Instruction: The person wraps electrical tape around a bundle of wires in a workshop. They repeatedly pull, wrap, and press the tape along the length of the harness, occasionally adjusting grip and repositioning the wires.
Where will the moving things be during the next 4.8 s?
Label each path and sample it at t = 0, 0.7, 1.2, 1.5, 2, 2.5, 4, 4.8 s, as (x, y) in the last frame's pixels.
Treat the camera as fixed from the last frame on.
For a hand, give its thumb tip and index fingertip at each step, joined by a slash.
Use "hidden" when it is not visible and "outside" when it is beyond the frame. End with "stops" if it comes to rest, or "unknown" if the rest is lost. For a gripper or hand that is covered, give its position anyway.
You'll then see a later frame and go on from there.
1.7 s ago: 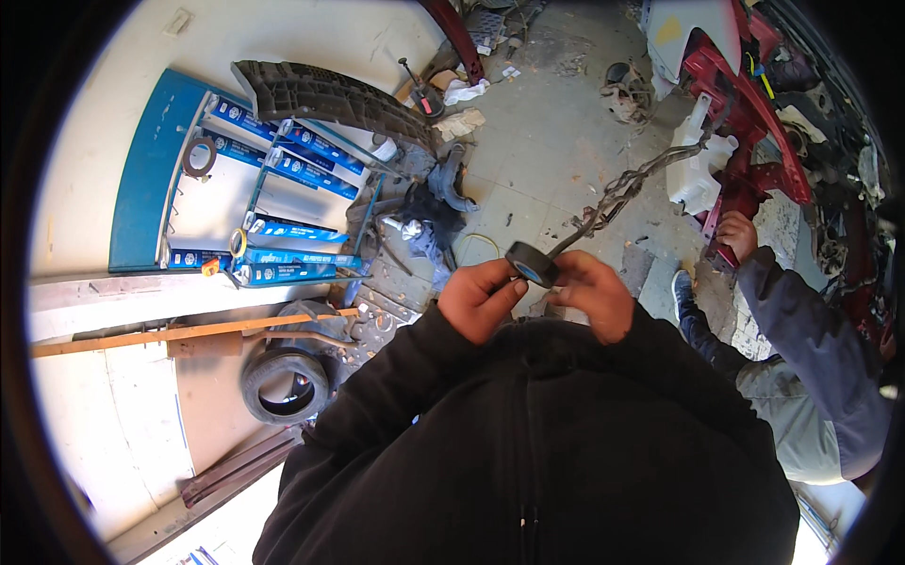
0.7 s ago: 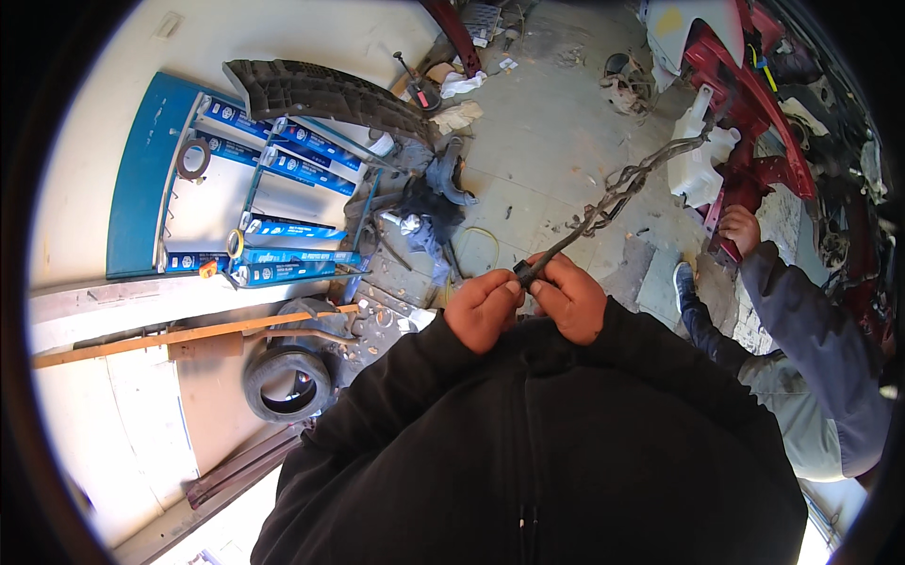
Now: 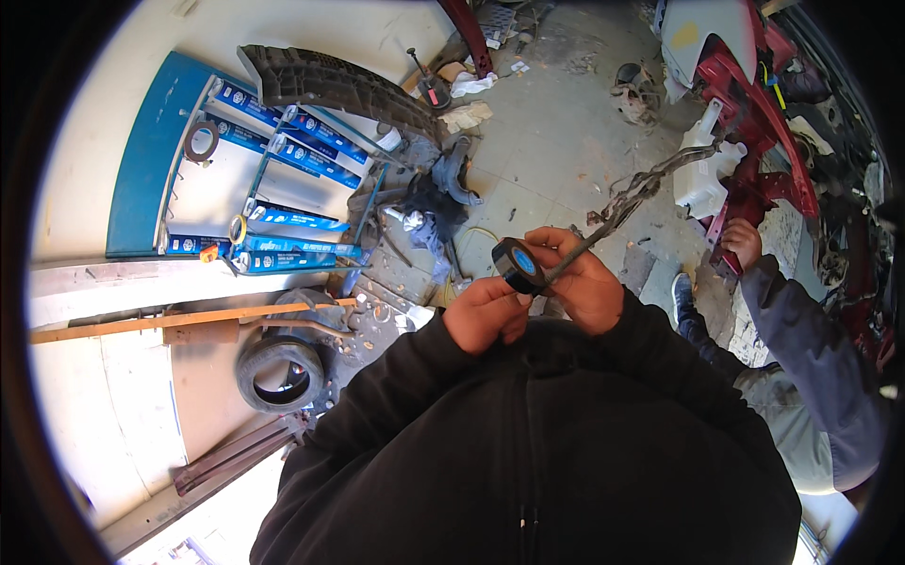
black electrical tape roll: (519, 266) (546, 293) (533, 272) (515, 258) (555, 278) (545, 298) (568, 271) (532, 284)
left hand: (525, 297)/(530, 308) (524, 282)/(516, 270) (526, 281)/(528, 288) (519, 292)/(526, 309) (519, 289)/(535, 260) (528, 280)/(526, 271) (529, 282)/(536, 263) (528, 291)/(522, 298)
right hand: (545, 277)/(530, 247) (546, 271)/(534, 291) (541, 279)/(529, 274) (533, 279)/(519, 248) (571, 265)/(564, 273) (537, 280)/(542, 297) (555, 282)/(560, 281) (540, 291)/(531, 290)

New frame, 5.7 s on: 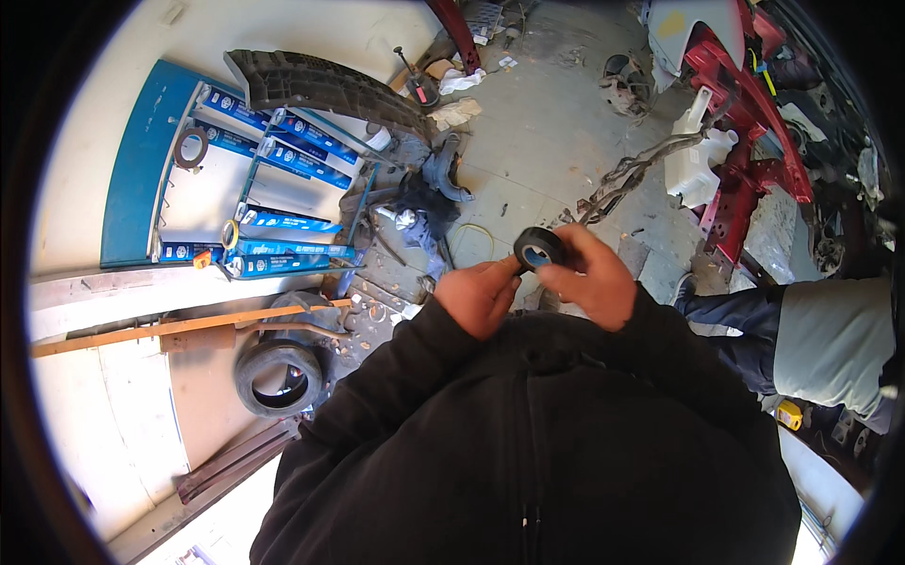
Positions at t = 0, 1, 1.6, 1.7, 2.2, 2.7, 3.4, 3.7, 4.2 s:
black electrical tape roll: (540, 250) (512, 261) (546, 270) (558, 272) (551, 294) (520, 246) (580, 230) (578, 234) (575, 240)
left hand: (513, 282)/(521, 258) (513, 288)/(520, 303) (521, 279)/(531, 249) (525, 281)/(533, 252) (536, 276)/(524, 271) (519, 279)/(526, 296) (546, 262)/(555, 242) (539, 247)/(542, 239) (552, 244)/(542, 236)
right hand: (547, 276)/(549, 257) (528, 276)/(514, 263) (557, 300)/(552, 273) (556, 297)/(558, 278) (552, 278)/(546, 289) (533, 270)/(522, 251) (583, 245)/(580, 221) (545, 221)/(542, 225) (566, 254)/(561, 233)

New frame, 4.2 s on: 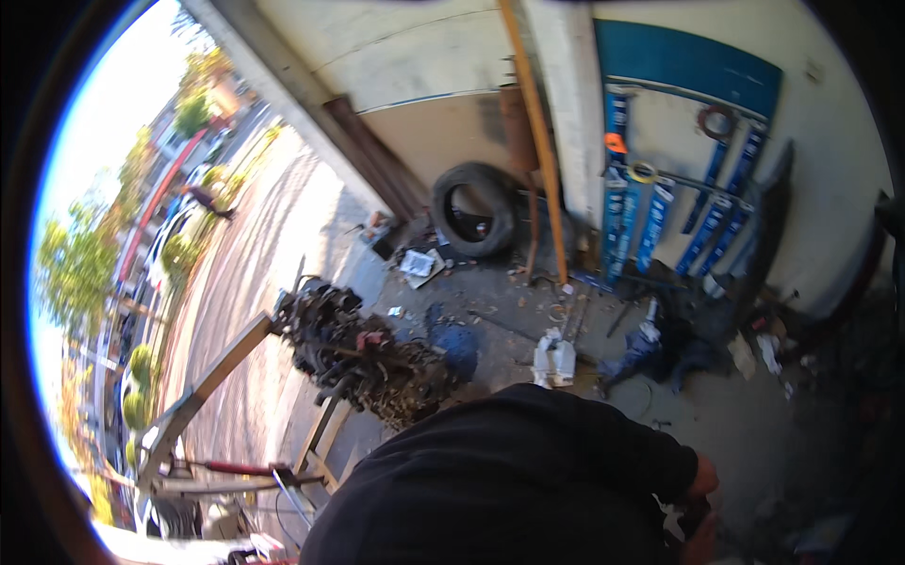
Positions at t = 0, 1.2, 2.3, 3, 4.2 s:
black electrical tape roll: (693, 517) hidden (705, 524) (669, 514) (687, 518)
black wiring harness: hidden hidden (740, 546) (722, 539) (737, 533)
left hand: (688, 500)/(691, 490) (689, 520)/(688, 516) (690, 505)/(702, 500) (688, 502)/(685, 497) (695, 492)/(705, 491)
right hand: (685, 514)/(695, 504) (668, 513)/(694, 500) (697, 521)/(698, 526) (683, 513)/(672, 504) (674, 522)/(682, 522)

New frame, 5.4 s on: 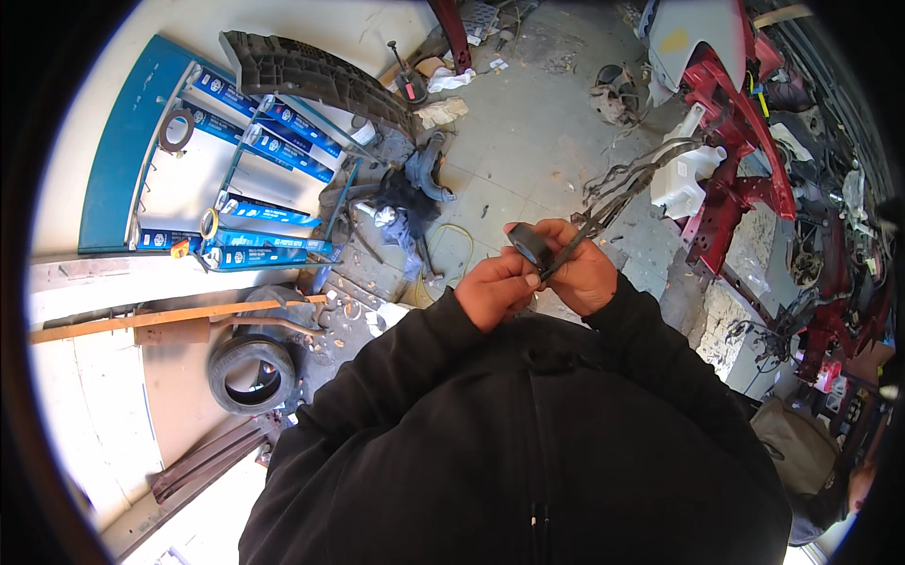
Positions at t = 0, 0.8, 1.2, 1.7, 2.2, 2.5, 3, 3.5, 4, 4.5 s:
black electrical tape roll: (530, 247) (559, 262) (548, 288) (523, 244) (530, 226) (557, 256) (555, 278) (536, 239) (553, 232) (568, 269)
black wiring harness: (608, 205) (617, 191) (615, 198) (619, 187) (615, 182) (615, 185) (617, 196) stops
left hand: (533, 275)/(536, 285) (528, 268)/(526, 259) (532, 271)/(522, 268) (523, 260)/(525, 279) (527, 255)/(543, 254) (529, 260)/(540, 230) (540, 261)/(531, 262) (531, 262)/(535, 283) (542, 259)/(549, 244) (544, 258)/(537, 260)
right hand: (543, 261)/(530, 230) (566, 286)/(563, 271) (547, 264)/(532, 281) (531, 260)/(522, 251) (540, 246)/(526, 213) (561, 281)/(565, 254) (561, 254)/(547, 278) (550, 258)/(537, 240) (560, 264)/(554, 240) (561, 281)/(568, 275)

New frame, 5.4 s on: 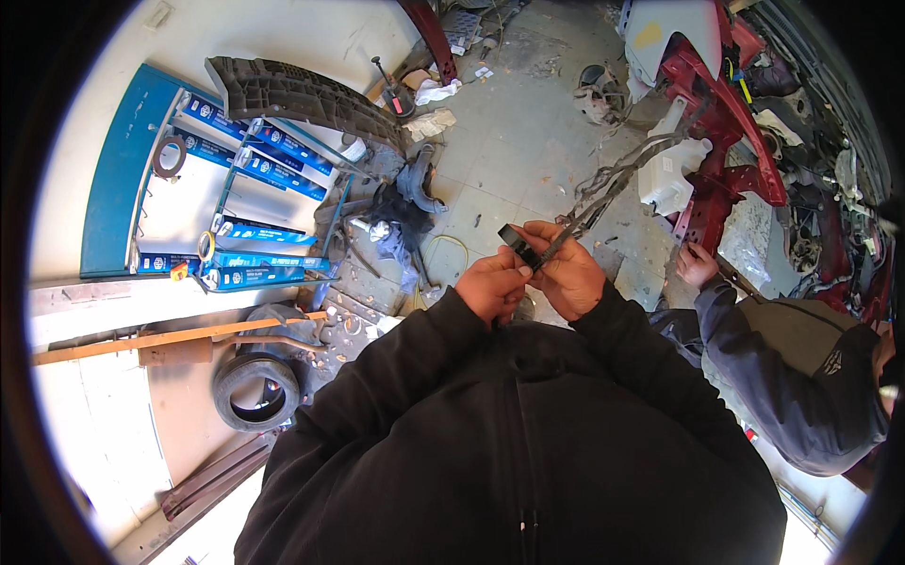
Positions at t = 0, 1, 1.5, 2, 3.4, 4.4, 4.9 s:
black electrical tape roll: (519, 246) (544, 276) (533, 251) (538, 227) (536, 230) (557, 279) (558, 287)
left hand: (526, 269)/(526, 279) (524, 265)/(518, 259) (517, 256)/(524, 272) (528, 261)/(541, 262) (539, 266)/(550, 280) (541, 273)/(532, 267) (543, 260)/(539, 270)
right hand: (541, 258)/(527, 228) (543, 279)/(545, 286) (540, 256)/(526, 249) (553, 241)/(537, 219) (548, 254)/(533, 228) (563, 259)/(558, 287) (560, 269)/(548, 287)

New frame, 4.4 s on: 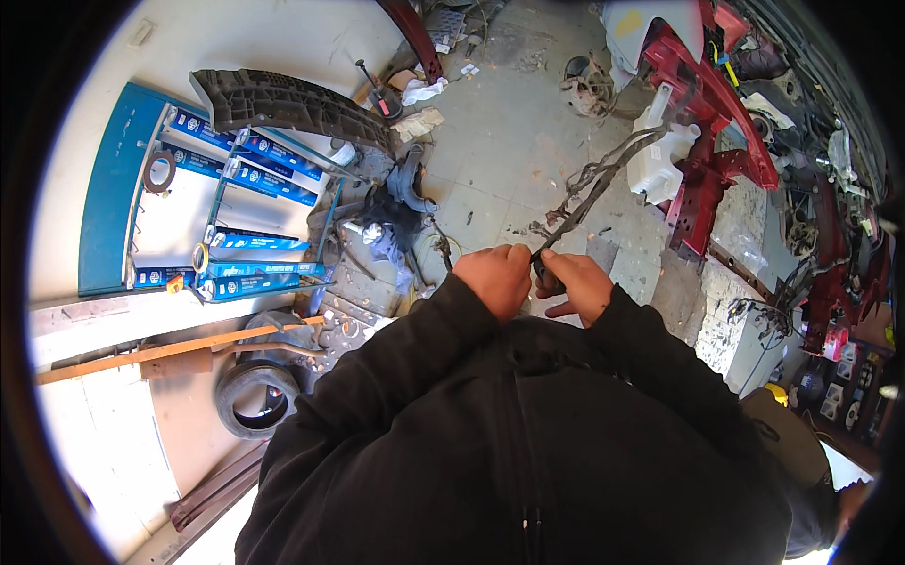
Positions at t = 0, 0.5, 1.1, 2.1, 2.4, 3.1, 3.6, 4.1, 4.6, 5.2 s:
black electrical tape roll: (543, 274) (544, 282) (520, 228) (553, 280) (541, 251) (554, 236) (569, 257) (551, 264) (529, 232) (562, 255)
left hand: (527, 269)/(517, 263) (528, 255)/(525, 266) (521, 253)/(531, 263) (538, 259)/(531, 269) (534, 259)/(539, 279) (537, 257)/(543, 246) (538, 255)/(530, 254) (541, 259)/(542, 267) (534, 252)/(547, 262) (539, 250)/(528, 248)
right hand: (548, 254)/(545, 282) (546, 263)/(535, 282) (528, 242)/(521, 217) (556, 258)/(541, 275) (553, 260)/(534, 253) (565, 264)/(570, 240) (562, 265)/(571, 261) (558, 257)/(542, 254) (553, 240)/(535, 211) (557, 267)/(566, 259)

